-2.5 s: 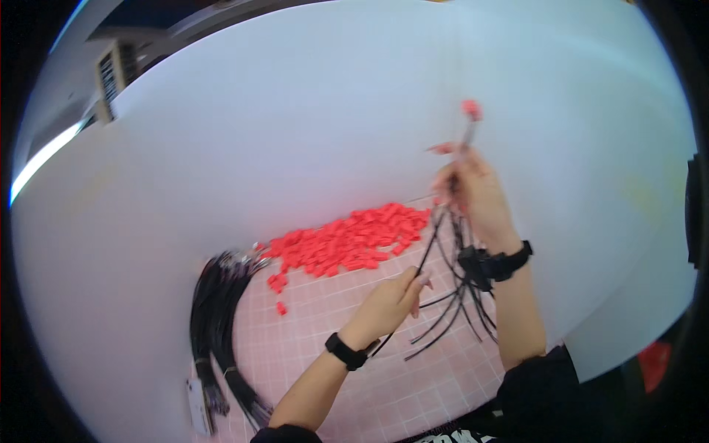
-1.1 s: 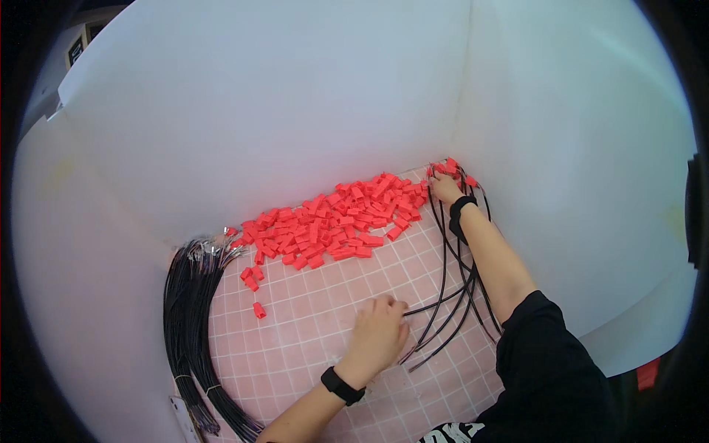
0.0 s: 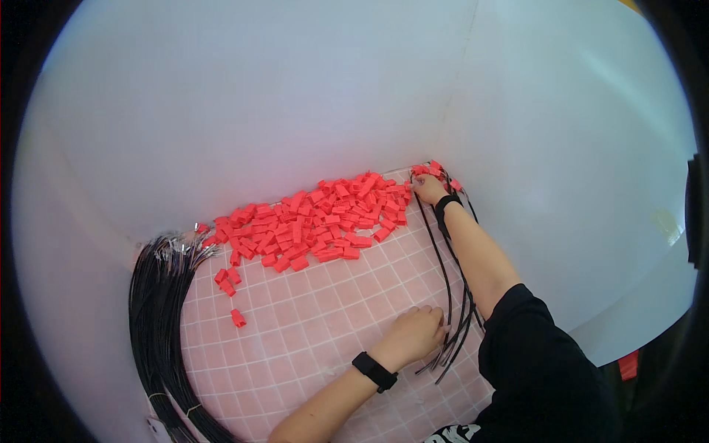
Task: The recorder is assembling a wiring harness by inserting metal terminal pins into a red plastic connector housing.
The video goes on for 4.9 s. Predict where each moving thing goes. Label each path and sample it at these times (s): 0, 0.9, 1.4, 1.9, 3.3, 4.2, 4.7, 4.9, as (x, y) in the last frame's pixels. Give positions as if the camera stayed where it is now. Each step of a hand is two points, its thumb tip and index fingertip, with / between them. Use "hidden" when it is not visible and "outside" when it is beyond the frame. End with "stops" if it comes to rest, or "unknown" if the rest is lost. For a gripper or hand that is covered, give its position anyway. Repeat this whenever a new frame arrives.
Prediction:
black cable with metal terminal pins: hidden hidden hidden hidden (480, 181) (467, 252) (498, 272) (506, 251)
red plastic connector housing: hidden hidden (400, 233) (308, 217) (518, 186) (545, 192) (546, 213) (562, 237)
left hand: (445, 327)/(436, 322) (429, 315)/(422, 315) (388, 224)/(396, 236) (290, 210)/(311, 213) (478, 187)/(475, 183) (468, 259)/(460, 270) (496, 250)/(490, 289) (506, 250)/(500, 247)
right hand: (410, 183)/(415, 179) (398, 192)/(400, 180) (408, 240)/(388, 214) (305, 231)/(300, 205) (511, 195)/(503, 176) (559, 176)/(536, 164) (565, 183)/(526, 205) (560, 215)/(541, 222)

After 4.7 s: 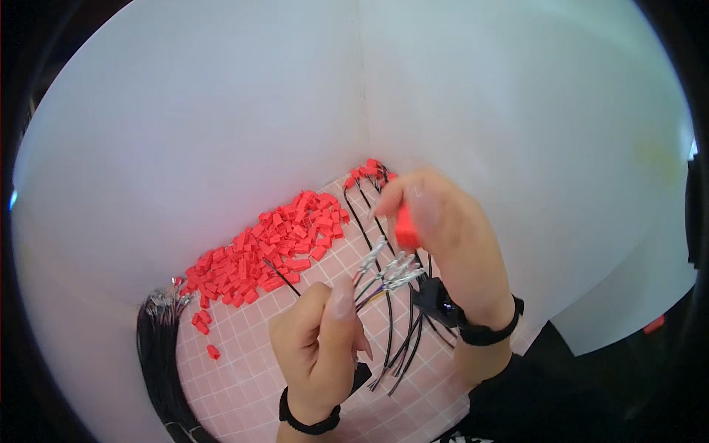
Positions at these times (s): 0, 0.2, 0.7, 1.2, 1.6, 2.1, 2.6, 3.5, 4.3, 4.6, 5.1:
black cable with metal terminal pins: (350, 310) (358, 285) (329, 310) (342, 293) (331, 293) (341, 297) (338, 291) (329, 304) (322, 299) stops
red plastic connector housing: (407, 228) (418, 268) (407, 257) (391, 291) (405, 262) (419, 264) (438, 252) (427, 263) (397, 256) (413, 263) (415, 260)
left hand: (333, 289)/(350, 327) (347, 287)/(356, 279) (311, 299)/(314, 295) (342, 297)/(300, 285) (320, 278)/(284, 245) (354, 301)/(331, 282) (359, 293)/(346, 289) (356, 302)/(349, 296) (336, 301)/(322, 308) (340, 303)/(327, 309) (294, 293)/(316, 289)
right hand: (420, 180)/(386, 219) (398, 240)/(384, 249) (366, 256)/(357, 256) (370, 243)/(363, 273) (364, 249)/(379, 276) (378, 222)/(395, 259) (384, 240)/(388, 262) (374, 272)/(375, 266) (351, 254)/(341, 258) (371, 273)/(380, 265) (369, 272)/(383, 261)

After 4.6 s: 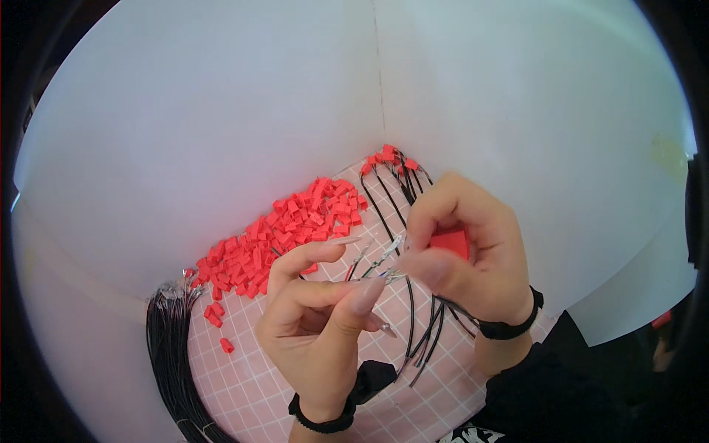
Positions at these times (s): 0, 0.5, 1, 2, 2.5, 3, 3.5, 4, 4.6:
black cable with metal terminal pins: (357, 281) (356, 284) (383, 266) (359, 265) (340, 271) (330, 276) (335, 276) (338, 277) (340, 277)
red plastic connector housing: (449, 244) (450, 241) (473, 246) (430, 199) (417, 210) (422, 233) (412, 247) (417, 252) (423, 254)
left hand: (368, 288)/(355, 296) (321, 279)/(343, 275) (373, 290)/(358, 267) (374, 276)/(377, 277) (348, 281)/(354, 294) (365, 283)/(361, 269) (366, 287)/(360, 274) (370, 287)/(366, 280) (374, 291)/(371, 278)
right hand: (406, 255)/(413, 246) (403, 254)/(416, 242) (412, 272)/(439, 241) (444, 206)/(414, 152) (435, 221)/(394, 191) (446, 214)/(403, 189) (420, 246)/(420, 177) (420, 252)/(420, 181) (423, 245)/(421, 178)

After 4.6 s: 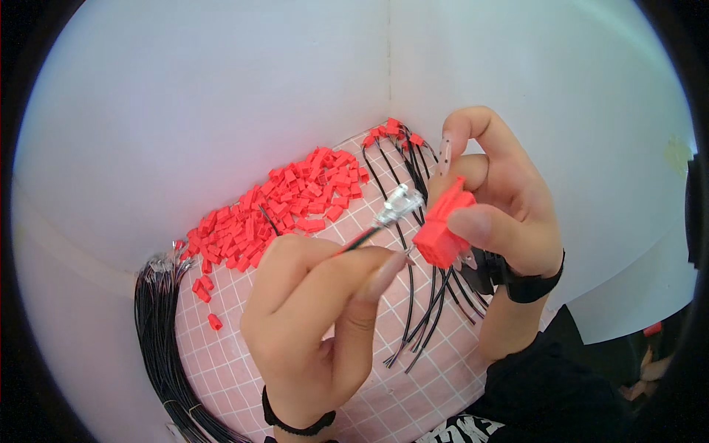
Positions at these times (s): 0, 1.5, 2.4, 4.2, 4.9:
black cable with metal terminal pins: (346, 250) (320, 242) (316, 249) (410, 288) (390, 236)
red plastic connector housing: (445, 227) (413, 236) (413, 235) (379, 262) (323, 230)
left hand: (385, 268)/(383, 253) (355, 253)/(345, 271) (359, 253)/(351, 272) (380, 271)/(369, 218) (335, 250)/(301, 203)
right hand: (449, 216)/(446, 140) (424, 261)/(401, 134) (420, 259)/(401, 118) (363, 183)/(318, 196) (359, 250)/(375, 218)

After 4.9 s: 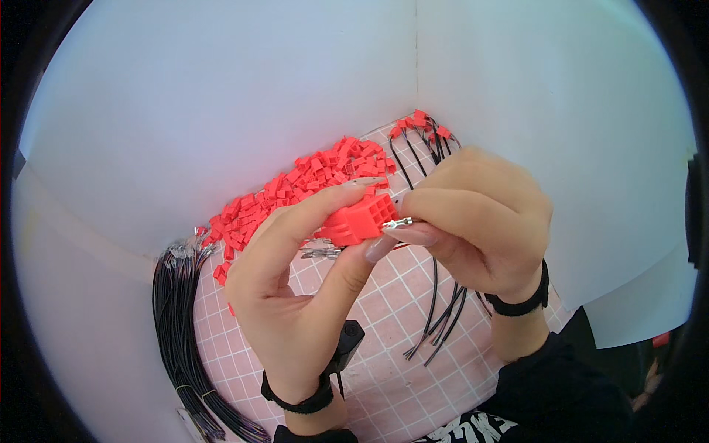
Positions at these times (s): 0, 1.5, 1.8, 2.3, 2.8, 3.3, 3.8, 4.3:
black cable with metal terminal pins: (427, 227) (423, 258) (431, 257) (433, 266) (441, 272) (408, 254) (407, 262) (376, 236)
red plastic connector housing: (359, 219) (383, 254) (356, 242) (357, 238) (363, 232) (230, 311) (316, 207) (271, 262)
left hand: (371, 240)/(338, 191) (391, 276)/(382, 231) (367, 256)/(349, 208) (355, 245)/(331, 175) (343, 261)/(337, 189) (157, 344)/(123, 223) (292, 224)/(258, 185) (211, 303)/(201, 194)
right hand: (395, 241)/(412, 208) (418, 268)/(433, 235) (432, 230)/(427, 232) (425, 237)/(430, 240) (443, 227)/(457, 249) (412, 241)/(418, 237) (391, 232)/(387, 237) (370, 212)/(361, 208)

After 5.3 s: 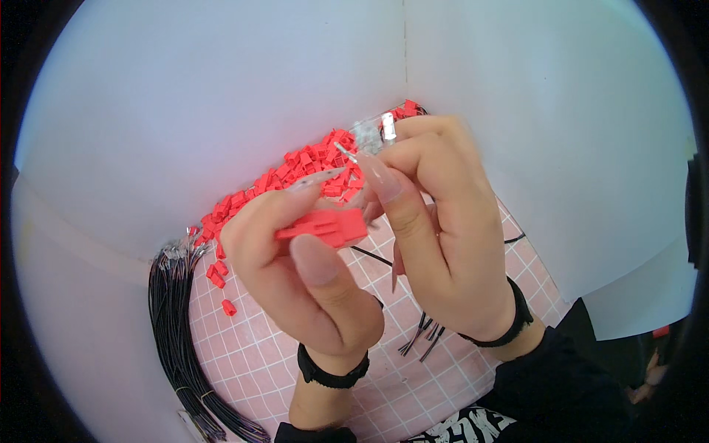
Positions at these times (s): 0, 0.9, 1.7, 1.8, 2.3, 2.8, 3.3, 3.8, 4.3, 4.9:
black cable with metal terminal pins: (382, 177) (387, 186) (418, 167) (428, 164) (437, 169) (441, 161) (481, 161) (467, 168) (459, 175) (495, 152)
red plastic connector housing: (327, 228) (277, 236) (307, 227) (312, 226) (304, 225) (316, 212) (323, 217) (347, 228) (367, 235) (374, 226)
left hand: (276, 259)/(268, 193) (227, 224)/(243, 196) (258, 238)/(258, 181) (268, 243)/(265, 182) (252, 253)/(261, 184) (282, 247)/(285, 161) (284, 250)/(298, 173) (323, 268)/(314, 197) (338, 280)/(329, 208) (387, 294)/(279, 215)
right hand: (390, 169)/(371, 159) (373, 246)/(390, 265) (389, 223)/(397, 241) (397, 221)/(404, 238) (406, 238)/(410, 247) (415, 220)/(421, 236) (426, 209)/(441, 223) (435, 209)/(439, 238) (424, 219)/(423, 242) (446, 200)/(432, 194)

